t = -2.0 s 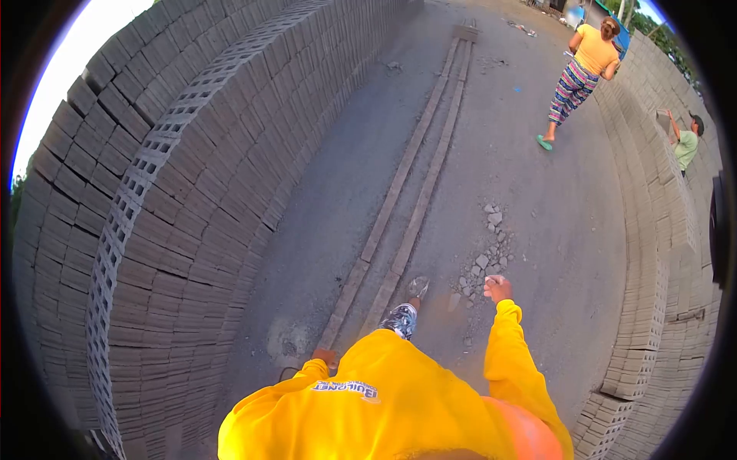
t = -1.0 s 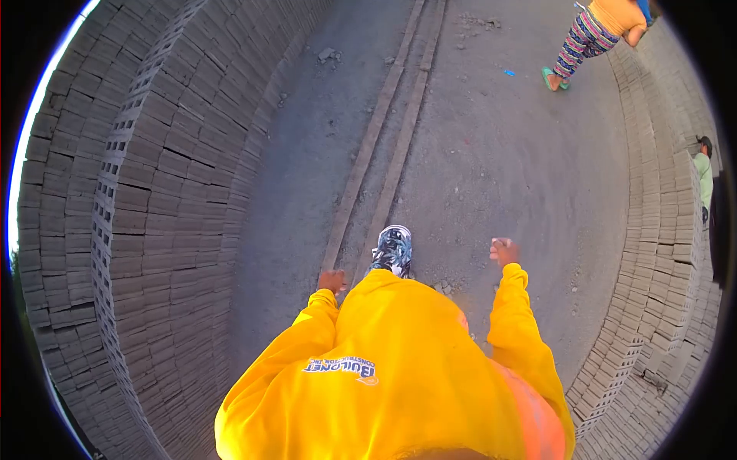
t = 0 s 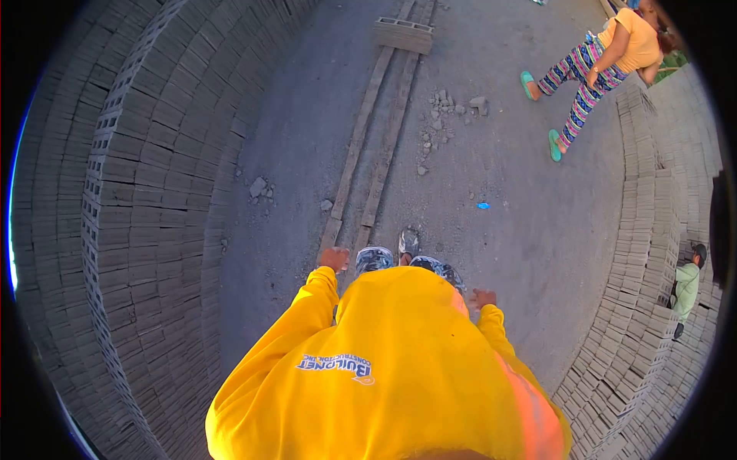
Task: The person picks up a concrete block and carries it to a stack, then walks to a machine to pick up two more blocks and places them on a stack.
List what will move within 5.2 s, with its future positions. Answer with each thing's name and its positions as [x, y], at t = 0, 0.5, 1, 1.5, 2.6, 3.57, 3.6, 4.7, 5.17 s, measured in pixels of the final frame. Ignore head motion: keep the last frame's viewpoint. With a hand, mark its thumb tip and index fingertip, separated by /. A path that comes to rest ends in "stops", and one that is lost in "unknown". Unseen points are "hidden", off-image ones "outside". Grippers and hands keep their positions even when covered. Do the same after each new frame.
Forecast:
gray hollow concrete block: [404, 28] [404, 28] [404, 28] [401, 29] [396, 12] [446, 172] [449, 184] outside outside
gray hollow concrete block: [403, 38] [403, 38] [403, 38] hidden [404, 38] [431, 188] [427, 201] hidden hidden
left hand: [346, 249]/[346, 255] [353, 145]/[357, 151] [358, 19]/[357, 29] [372, 20]/[372, 31] [370, 39]/[372, 44] [488, 243]/[486, 230] [494, 252]/[490, 239] outside/[388, 459] outside
right hand: [471, 290]/[469, 290] [475, 78]/[477, 84] [453, 40]/[455, 50] [435, 32]/[429, 41] [420, 18]/[419, 24] [363, 156]/[386, 158] [363, 172]/[388, 173] outside outside

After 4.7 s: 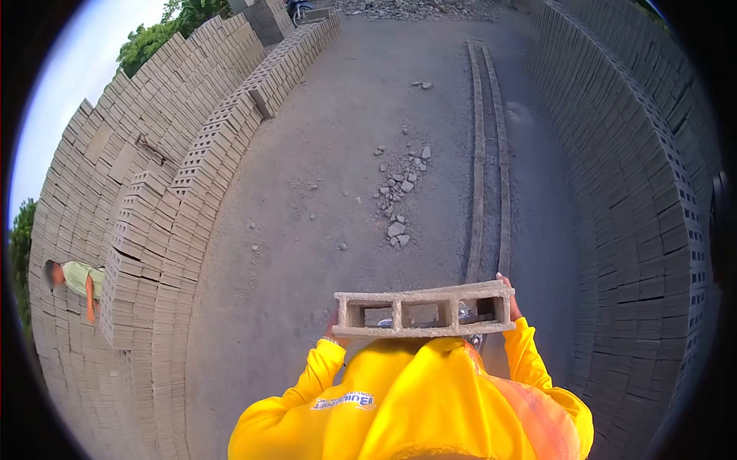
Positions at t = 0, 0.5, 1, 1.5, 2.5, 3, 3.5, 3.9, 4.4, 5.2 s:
gray hollow concrete block: [424, 313] [472, 114] [457, 34] [448, 2] outside outside outside outside outside outside
gray hollow concrete block: hidden hidden [457, 27] outside hidden hidden hidden hidden outside outside
left hand: [351, 308]/[359, 302] [410, 119]/[421, 122] [416, 41]/[424, 44] [419, 10]/[424, 12] outside outside outside outside unknown
right hand: [501, 273]/[486, 288] [519, 116]/[513, 124] [492, 39]/[486, 46] [475, 9]/[469, 13] outside outside outside outside outside outside

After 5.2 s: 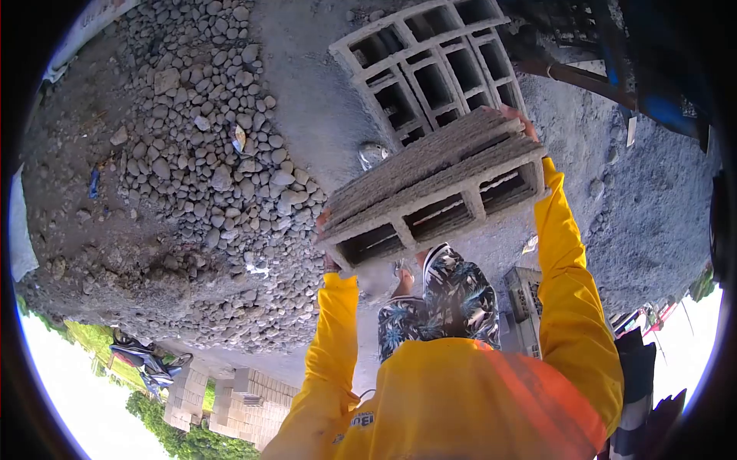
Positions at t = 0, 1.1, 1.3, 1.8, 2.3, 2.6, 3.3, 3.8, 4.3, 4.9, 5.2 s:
gray hollow concrete block: [438, 209] [450, 173] [451, 174] [447, 176] [453, 99] [434, 24] [434, 2] [436, 16] [437, 18] [436, 15] [431, 8]
gray hollow concrete block: [424, 170] [442, 147] stops
gray hollow concrete block: [415, 152] [430, 128] stops
right hand: [518, 134]/[500, 108] [524, 138]/[536, 136] [525, 139]/[536, 134] [524, 145]/[538, 141] [540, 66]/[551, 66] [512, 5]/[526, 4] outside outside outside outside outside

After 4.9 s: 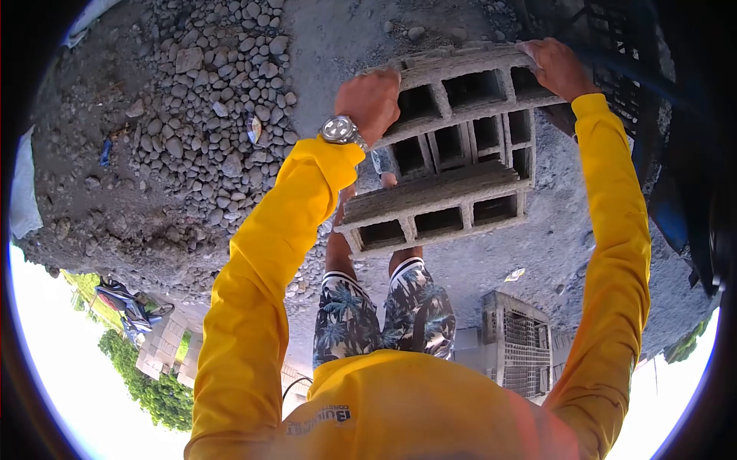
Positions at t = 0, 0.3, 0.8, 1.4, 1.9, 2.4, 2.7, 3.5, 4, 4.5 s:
left hand: [391, 96]/[390, 86] [385, 98]/[336, 62] [386, 116]/[369, 129] [390, 110]/[382, 112] [387, 108]/[385, 107] [387, 106]/[386, 107] [385, 106]/[384, 105] [363, 243]/[354, 251] [371, 240]/[356, 243] [366, 242]/[353, 251]
right hand: [538, 64]/[524, 40] [537, 59]/[543, 29] [543, 76]/[558, 74] [542, 78]/[558, 71] [537, 75]/[547, 63] [537, 73]/[546, 61] [535, 77]/[543, 64] [528, 208]/[542, 202] [520, 208]/[531, 198] [524, 209]/[533, 198]

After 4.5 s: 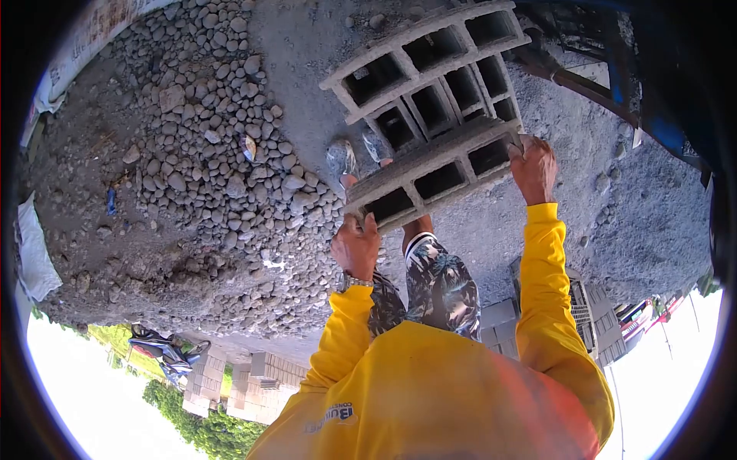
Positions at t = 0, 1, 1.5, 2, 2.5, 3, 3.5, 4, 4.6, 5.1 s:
gray hollow concrete block: [438, 179] [437, 178] [437, 178] [437, 178] [437, 178] [437, 178] [437, 178] [435, 178] [439, 177] [449, 99]
left hand: [371, 219]/[361, 232] [362, 104]/[336, 102] [379, 114]/[384, 98] [389, 108]/[387, 91] [361, 92]/[343, 109] [356, 93]/[348, 106] [346, 179]/[323, 177] [376, 201]/[366, 206] [369, 202]/[363, 212] [384, 129]/[374, 145]
right hand: [516, 151]/[522, 139] [516, 24]/[525, 9] [514, 55]/[495, 37] [509, 54]/[496, 32] [509, 17]/[524, 13] [506, 18]/[524, 10] [542, 76]/[544, 60] [496, 142]/[508, 139] [510, 140]/[520, 143] [508, 65]/[519, 63]

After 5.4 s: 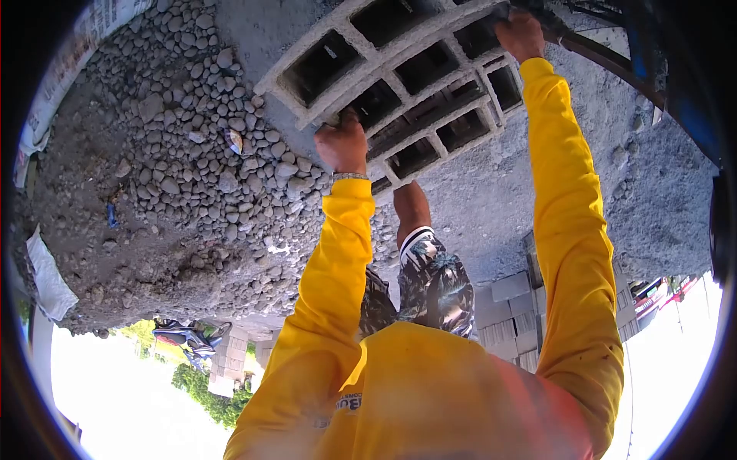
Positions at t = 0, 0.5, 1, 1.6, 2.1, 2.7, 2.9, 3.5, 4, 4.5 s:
gray hollow concrete block: [458, 130] [458, 130] [458, 130] [458, 130] [458, 130] [411, 155] [412, 154] [430, 153] [433, 72] [434, 68]
left hand: [350, 108]/[343, 129] [380, 150]/[353, 124] [387, 123]/[384, 115] [383, 117]/[379, 111] [350, 123]/[331, 131] [355, 190]/[351, 192] [354, 184]/[349, 191] [357, 197]/[354, 203] [351, 144]/[343, 158] [396, 145]/[387, 121]
right hand: [498, 23]/[509, 17] [503, 54]/[499, 20] [495, 57]/[477, 41] [493, 53]/[475, 37] [498, 25]/[512, 7] [476, 123]/[492, 108] [474, 114]/[488, 107] [515, 114]/[523, 102] [526, 31]/[535, 23] [510, 69]/[497, 46]

